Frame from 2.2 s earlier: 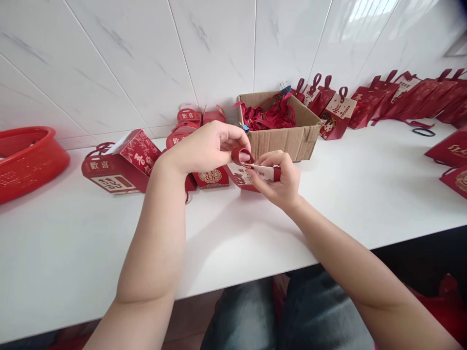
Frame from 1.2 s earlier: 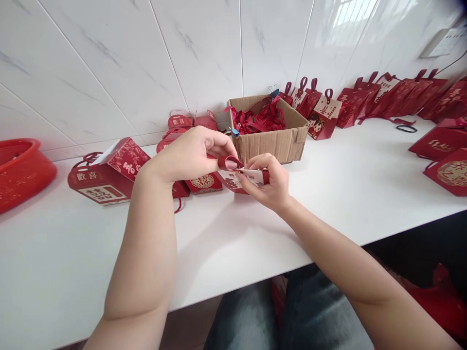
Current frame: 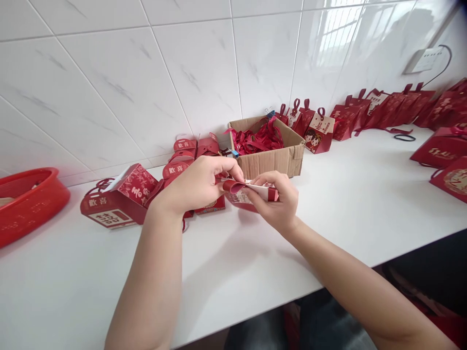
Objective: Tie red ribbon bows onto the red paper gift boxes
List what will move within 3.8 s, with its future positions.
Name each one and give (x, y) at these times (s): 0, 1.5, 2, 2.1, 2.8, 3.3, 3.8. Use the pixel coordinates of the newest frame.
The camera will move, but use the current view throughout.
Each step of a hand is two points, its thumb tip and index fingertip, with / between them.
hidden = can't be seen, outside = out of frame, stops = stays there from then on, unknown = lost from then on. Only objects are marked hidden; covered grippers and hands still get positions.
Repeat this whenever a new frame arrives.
red gift box with cream flap: (248, 196) hidden hidden hidden (193, 143) (202, 151) (193, 157)
red ribbon loop handle: (233, 187) (177, 162) (180, 149) (180, 144) (182, 135) (185, 135) (178, 132)
left hand: (223, 188)/(243, 188) (194, 156)/(200, 152) (199, 151)/(174, 132) (200, 151)/(167, 129) (201, 146)/(176, 121) (203, 149)/(210, 136) (210, 151)/(207, 139)
right hand: (245, 188)/(256, 189) (214, 150)/(193, 135) (218, 146)/(198, 142) (218, 143)/(196, 143) (212, 146)/(200, 140) (215, 145)/(203, 142) (211, 148)/(206, 140)

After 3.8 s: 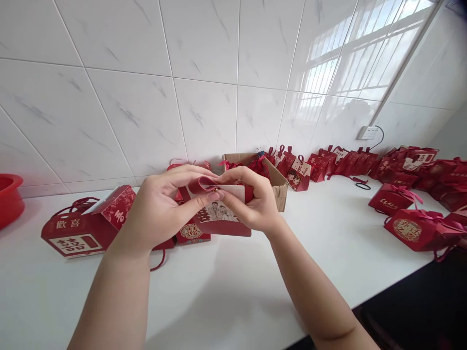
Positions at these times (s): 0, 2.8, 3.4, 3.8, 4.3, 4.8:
red gift box with cream flap: (221, 211) hidden (301, 176) stops
red ribbon loop handle: (204, 184) hidden (301, 157) stops
red floral gift box with calligraphy: (117, 210) (117, 210) (117, 210) (117, 210) (117, 217) (119, 275)

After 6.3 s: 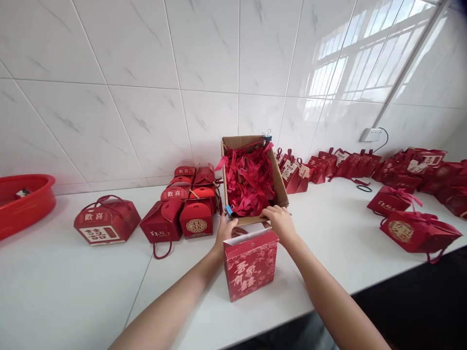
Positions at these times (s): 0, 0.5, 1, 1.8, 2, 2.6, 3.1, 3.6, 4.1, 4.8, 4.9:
gold ribbon strap: hidden hidden (239, 177) (246, 175) (246, 176) (255, 177) (250, 202) (250, 202) (250, 202) hidden hidden
red ribbon loop handle: hidden hidden hidden hidden hidden hidden hidden (256, 187) (267, 171) (259, 183) (247, 192)
left hand: (239, 218)/(229, 208) (238, 220)/(228, 210) (237, 221)/(229, 210) (236, 217)/(228, 209) (235, 215)/(228, 208) (234, 213)/(228, 208) (235, 213)/(228, 207) (236, 214)/(229, 207) (233, 206)/(232, 206) (228, 195)/(226, 187) (231, 205)/(231, 193)
right hand: (265, 221)/(262, 220) (241, 185)/(242, 185) (247, 186)/(247, 186) (256, 176)/(256, 175) (258, 177)/(259, 173) (264, 174)/(264, 176) (256, 196)/(261, 199) (256, 191)/(252, 187) (269, 170)/(267, 166) (265, 180)/(258, 174) (256, 192)/(245, 184)

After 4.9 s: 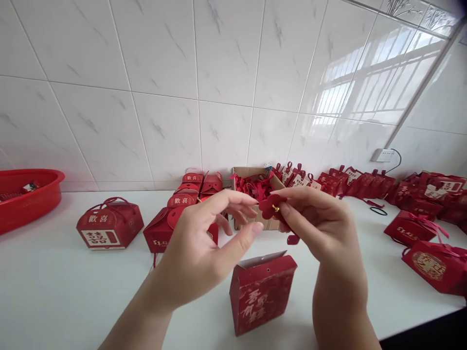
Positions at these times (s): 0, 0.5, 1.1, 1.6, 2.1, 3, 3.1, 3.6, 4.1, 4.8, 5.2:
red floral gift box with calligraphy: (263, 295) (263, 295) (263, 295) (263, 295) (263, 295) (252, 259) (252, 248) stops
red ribbon loop handle: (274, 208) (258, 218) (258, 243) (249, 246) (249, 233) (297, 221) (288, 241) (271, 228) (270, 226) (251, 226) (248, 223)
left hand: (259, 223)/(258, 208) (249, 224)/(252, 221) (248, 245)/(273, 230) (246, 230)/(255, 238) (247, 218)/(253, 224) (250, 233)/(251, 222) (249, 226)/(248, 215) (247, 228)/(245, 206) (246, 226)/(245, 230) (242, 229)/(238, 238) (244, 231)/(237, 236)
right hand: (283, 208)/(274, 199) (262, 233)/(253, 214) (273, 238)/(256, 254) (263, 241)/(248, 249) (263, 231)/(249, 237) (298, 223)/(297, 225) (286, 238)/(285, 240) (270, 236)/(267, 238) (270, 236)/(266, 236) (257, 233)/(254, 235) (255, 226)/(256, 221)

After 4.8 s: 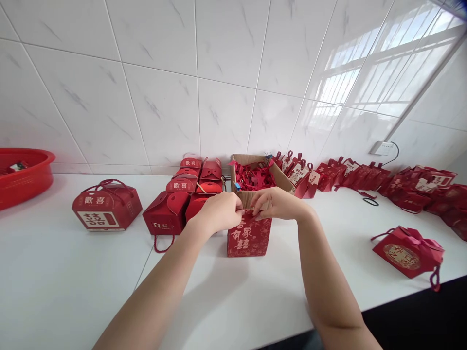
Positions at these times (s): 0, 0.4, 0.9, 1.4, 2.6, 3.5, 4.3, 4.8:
red floral gift box with calligraphy: (249, 234) (248, 233) (252, 233) (246, 226) (247, 226) (227, 226) (254, 207) (254, 208)
red ribbon loop handle: (252, 211) (248, 208) (247, 206) (246, 203) (245, 200) (240, 202) (262, 217) (263, 221)
left hand: (242, 214)/(238, 222) (244, 216)/(237, 220) (259, 209)/(244, 202) (237, 214)/(240, 200) (236, 207)/(228, 211) (229, 190)/(242, 185) (263, 204)/(265, 204) (262, 211)/(269, 209)
right hand: (257, 218)/(254, 219) (256, 211)/(256, 207) (252, 208)/(251, 203) (253, 206)/(253, 200) (256, 209)/(250, 205) (260, 210)/(250, 217) (283, 208)/(264, 222) (286, 210)/(264, 224)

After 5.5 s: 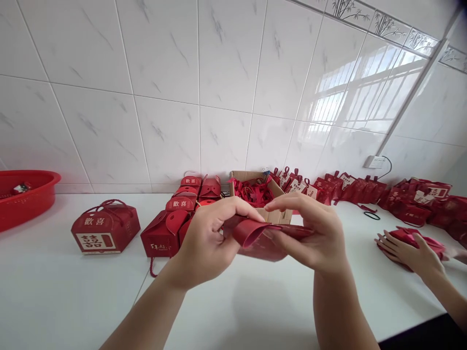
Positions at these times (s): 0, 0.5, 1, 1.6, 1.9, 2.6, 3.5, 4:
red floral gift box with calligraphy: (266, 240) (269, 240) (260, 248) (257, 247) (255, 247) (259, 252) (251, 253) (246, 251)
red ribbon loop handle: (248, 232) (247, 238) (249, 229) (248, 223) (249, 228) (256, 228) (254, 211) (254, 198)
left hand: (248, 226)/(265, 225) (249, 233)/(266, 233) (248, 225)/(261, 224) (255, 222)/(263, 214) (253, 228)/(264, 222) (261, 229)/(273, 225) (260, 221)/(264, 232) (247, 198)/(229, 224)
right hand: (268, 229)/(270, 210) (273, 234)/(265, 225) (272, 230)/(258, 220) (270, 226)/(257, 221) (271, 229)/(258, 225) (275, 230)/(264, 224) (267, 225)/(258, 221) (257, 214)/(260, 211)

